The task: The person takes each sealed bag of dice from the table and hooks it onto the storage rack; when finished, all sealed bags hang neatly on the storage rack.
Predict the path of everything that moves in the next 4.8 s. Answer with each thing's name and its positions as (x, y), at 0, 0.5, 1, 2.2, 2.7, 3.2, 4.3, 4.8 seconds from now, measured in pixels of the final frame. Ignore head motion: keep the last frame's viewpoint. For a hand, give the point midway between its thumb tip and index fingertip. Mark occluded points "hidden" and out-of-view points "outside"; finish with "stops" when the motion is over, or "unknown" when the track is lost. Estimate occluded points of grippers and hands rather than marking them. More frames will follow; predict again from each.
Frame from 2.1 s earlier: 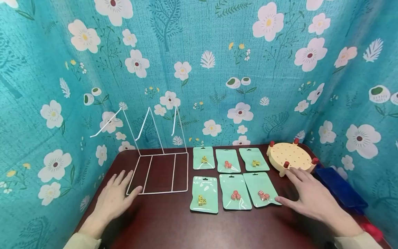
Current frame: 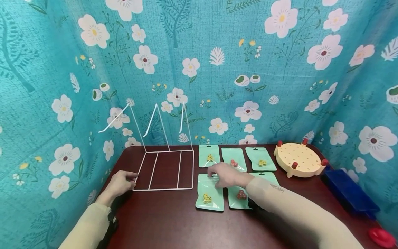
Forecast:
mint green bag of yellow dice: (210, 192) (210, 193) (206, 190) (166, 169) (130, 168) (110, 160) (103, 148) (109, 145)
right hand: (216, 183) (214, 179) (209, 177) (170, 156) (136, 154) (118, 146) (109, 133) (116, 130)

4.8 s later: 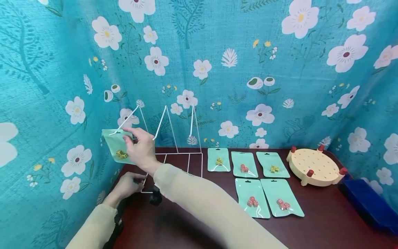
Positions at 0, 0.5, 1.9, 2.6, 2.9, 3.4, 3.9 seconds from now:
mint green bag of yellow dice: (119, 147) (128, 136) (138, 120) (143, 122) stops
right hand: (126, 132) (136, 123) (147, 113) (148, 134) (161, 169) (248, 190) (258, 198)

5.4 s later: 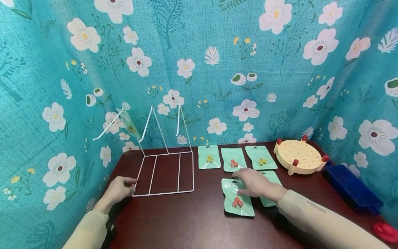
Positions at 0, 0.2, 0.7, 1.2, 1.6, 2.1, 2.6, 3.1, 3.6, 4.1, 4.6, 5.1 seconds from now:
mint green bag of red dice: (237, 197) (237, 197) (236, 198) (226, 193) (223, 185) (213, 185) (186, 185) (156, 175) (131, 167) (105, 167) (96, 161) (98, 158)
right hand: (239, 186) (239, 188) (241, 184) (237, 181) (232, 178) (221, 174) (195, 174) (165, 162) (140, 153) (115, 151) (107, 146) (108, 143)

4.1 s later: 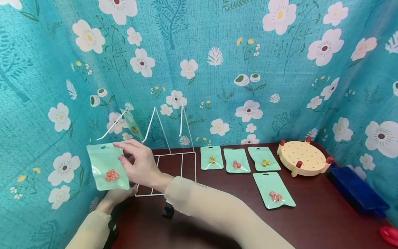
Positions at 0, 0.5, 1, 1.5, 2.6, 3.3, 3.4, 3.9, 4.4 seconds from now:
mint green bag of red dice: (108, 167) (100, 161) (101, 158) (113, 146) (121, 132) (123, 128) (125, 126) (129, 126) (129, 126)
right hand: (118, 151) (111, 146) (111, 143) (121, 134) (132, 122) (132, 121) (131, 123) (170, 186) (273, 179)

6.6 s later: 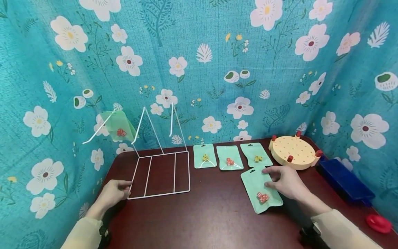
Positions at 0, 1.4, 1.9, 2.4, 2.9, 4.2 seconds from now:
mint green bag of red dice: (261, 190) (238, 185) (217, 181) (188, 179) (167, 175) (137, 164)
right hand: (267, 180) (243, 174) (224, 171) (198, 172) (178, 167) (149, 155)

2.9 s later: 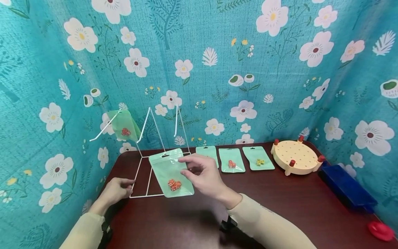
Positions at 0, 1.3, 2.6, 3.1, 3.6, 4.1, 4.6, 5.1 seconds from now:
mint green bag of red dice: (171, 174) (142, 162) (149, 145) (150, 138) (152, 131) (153, 128) stops
right hand: (182, 167) (154, 154) (159, 137) (159, 129) (161, 124) (164, 122) (165, 124) (200, 146)

